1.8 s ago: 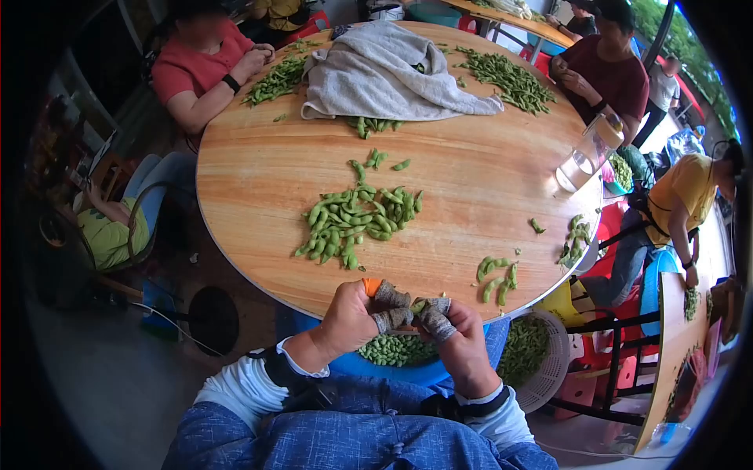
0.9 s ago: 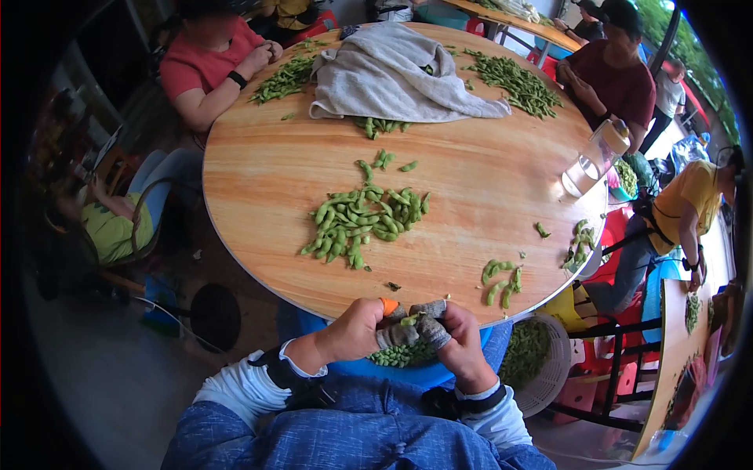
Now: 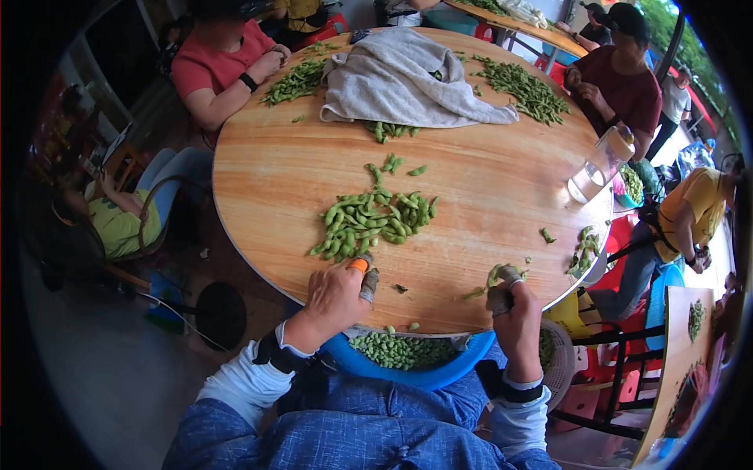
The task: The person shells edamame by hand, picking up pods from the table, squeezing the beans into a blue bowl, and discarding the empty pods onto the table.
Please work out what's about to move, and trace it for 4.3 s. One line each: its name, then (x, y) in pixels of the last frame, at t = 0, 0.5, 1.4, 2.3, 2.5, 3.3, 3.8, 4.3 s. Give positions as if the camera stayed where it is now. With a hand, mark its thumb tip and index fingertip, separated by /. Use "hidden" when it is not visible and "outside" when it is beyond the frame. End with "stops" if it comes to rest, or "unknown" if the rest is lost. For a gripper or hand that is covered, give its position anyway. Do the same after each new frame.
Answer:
green edamame pod: (494, 275) (521, 284) (521, 284) (521, 284) (521, 284) (521, 284) hidden hidden
green edamame pod: hidden (364, 251) hidden (418, 307) (419, 307) (416, 326) hidden hidden
left hand: (369, 280)/(368, 268) (370, 281)/(362, 270) (382, 298)/(379, 290) (410, 312)/(408, 312) (407, 317)/(407, 317) (403, 330)/(405, 323) (392, 309)/(402, 300) (391, 363)/(393, 348)
right hand: (494, 294)/(499, 282) (447, 308)/(450, 292) (424, 312)/(421, 297) (425, 315)/(418, 314) (422, 316)/(416, 312) (418, 336)/(418, 329) (482, 297)/(483, 280) (418, 304)/(405, 285)

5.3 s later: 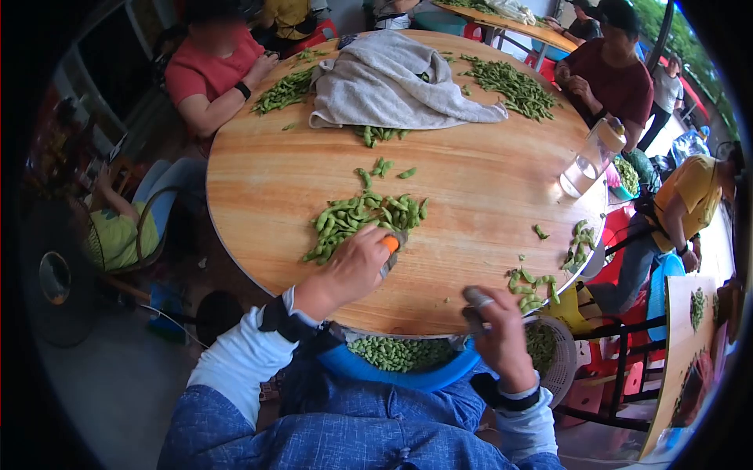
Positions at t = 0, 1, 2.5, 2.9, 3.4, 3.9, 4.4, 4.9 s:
left hand: (393, 256)/(397, 245) (399, 299)/(410, 323) (402, 332)/(405, 325) (390, 338)/(398, 323) (397, 337)/(401, 317) (396, 317)/(401, 322) (394, 321)/(403, 322) (388, 288)/(385, 268)
right hand: (470, 312)/(470, 293) (432, 318)/(430, 296) (422, 324)/(415, 316) (426, 323)/(418, 316) (421, 324)/(416, 318) (408, 336)/(407, 323) (415, 340)/(405, 322) (547, 294)/(548, 284)

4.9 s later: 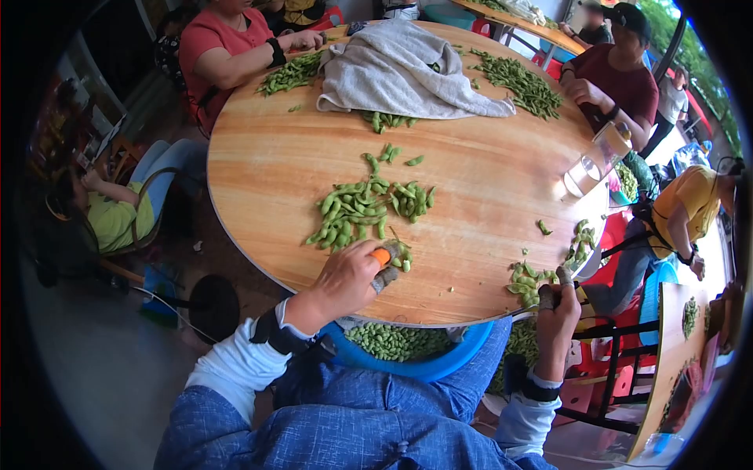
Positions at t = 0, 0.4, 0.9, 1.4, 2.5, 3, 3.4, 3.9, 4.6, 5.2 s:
green edamame pod: (392, 255) (392, 255) (394, 252) (413, 293) (418, 305) (414, 303) (401, 293) (402, 312) (410, 306) (414, 302)
left hand: (395, 274)/(392, 254) (393, 293)/(391, 284) (393, 263)/(381, 256) (408, 299)/(411, 302) (415, 313)/(411, 307) (408, 312)/(411, 304) (395, 285)/(398, 284) (401, 319)/(401, 311) (412, 318)/(413, 318) (416, 326)/(414, 323)
right hand: (550, 289)/(552, 278) (476, 298)/(478, 280) (416, 322)/(407, 309) (421, 302)/(416, 285) (433, 304)/(428, 295) (429, 311)/(422, 300) (433, 303)/(430, 284) (423, 318)/(417, 307) (430, 311)/(420, 304) (433, 320)/(424, 311)

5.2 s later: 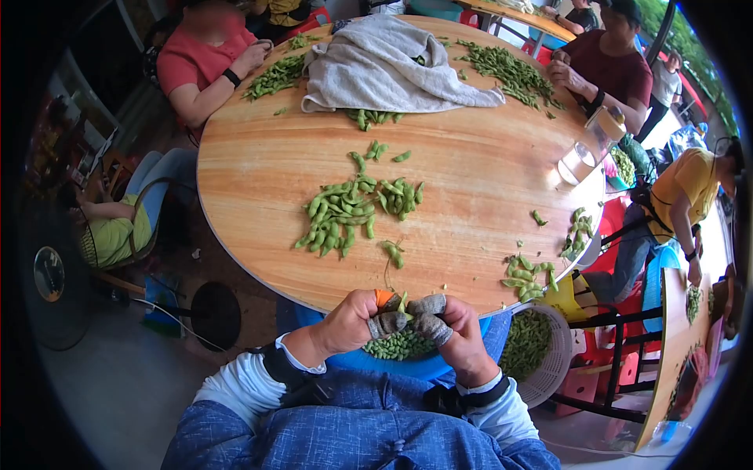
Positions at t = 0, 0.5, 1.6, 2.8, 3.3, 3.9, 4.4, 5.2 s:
green edamame pod with a stringy stem: (393, 254) (393, 254) (393, 254) (410, 297) (420, 291) (423, 302) (417, 307) (415, 307)
left hand: (405, 328)/(404, 324) (388, 325)/(392, 310) (397, 322)/(413, 320) (407, 300)/(409, 305) (407, 298)/(407, 302) (411, 311)/(413, 318) (394, 327)/(403, 309) (405, 311)/(403, 313)
right hand: (423, 320)/(413, 311) (407, 327)/(404, 321) (432, 323)/(431, 313) (430, 297)/(420, 275) (422, 318)/(418, 304) (433, 308)/(422, 304) (424, 312)/(418, 306) (421, 315)/(416, 307)

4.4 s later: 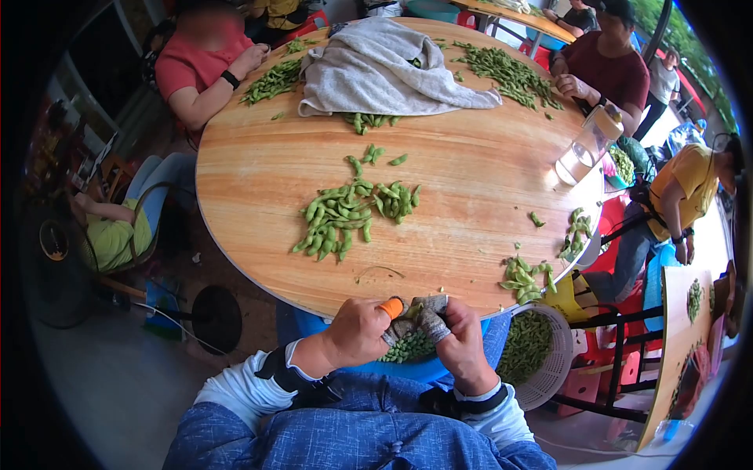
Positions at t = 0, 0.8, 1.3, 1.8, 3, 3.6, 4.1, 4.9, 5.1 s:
green edamame pod with a stringy stem: (413, 310) (411, 310) (409, 305) (401, 301) (494, 254) hidden hidden hidden hidden
green edamame pod: hidden hidden hidden hidden hidden (390, 248) (405, 310) (413, 322) (412, 326)
left hand: (390, 331)/(399, 312) (401, 315)/(399, 317) (402, 316)/(408, 309) (396, 309)/(401, 308) (361, 230)/(358, 228) (385, 254)/(385, 258) (400, 309)/(396, 320) (407, 329)/(406, 334) (407, 332)/(407, 335)
right hand: (420, 315)/(415, 309) (417, 318)/(412, 310) (427, 301)/(421, 300) (410, 313)/(405, 306) (384, 266)/(391, 261) (525, 243)/(529, 240) (427, 318)/(419, 307) (426, 324)/(415, 318) (423, 325)/(415, 316)

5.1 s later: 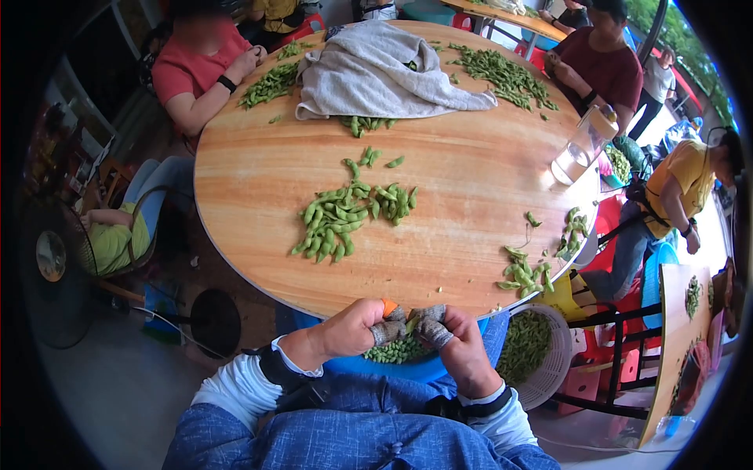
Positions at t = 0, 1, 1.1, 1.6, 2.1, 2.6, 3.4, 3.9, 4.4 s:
green edamame pod: (411, 324) (400, 314) (399, 315) (402, 312) (394, 313) (392, 310) (456, 265) (488, 239) (488, 239)
left hand: (406, 332)/(406, 335) (395, 316)/(397, 329) (392, 312)/(396, 325) (389, 333)/(390, 318) (384, 305)/(391, 311) (384, 309)/(391, 311) (391, 323)/(400, 311) (351, 296)/(356, 290) (358, 209)/(360, 203)
right hand: (421, 325)/(413, 316) (414, 324)/(406, 312) (413, 324)/(406, 311) (414, 316)/(405, 304) (398, 326)/(395, 314) (402, 316)/(394, 316) (531, 273)/(541, 257) (361, 300)/(358, 283) (525, 279)/(523, 270)

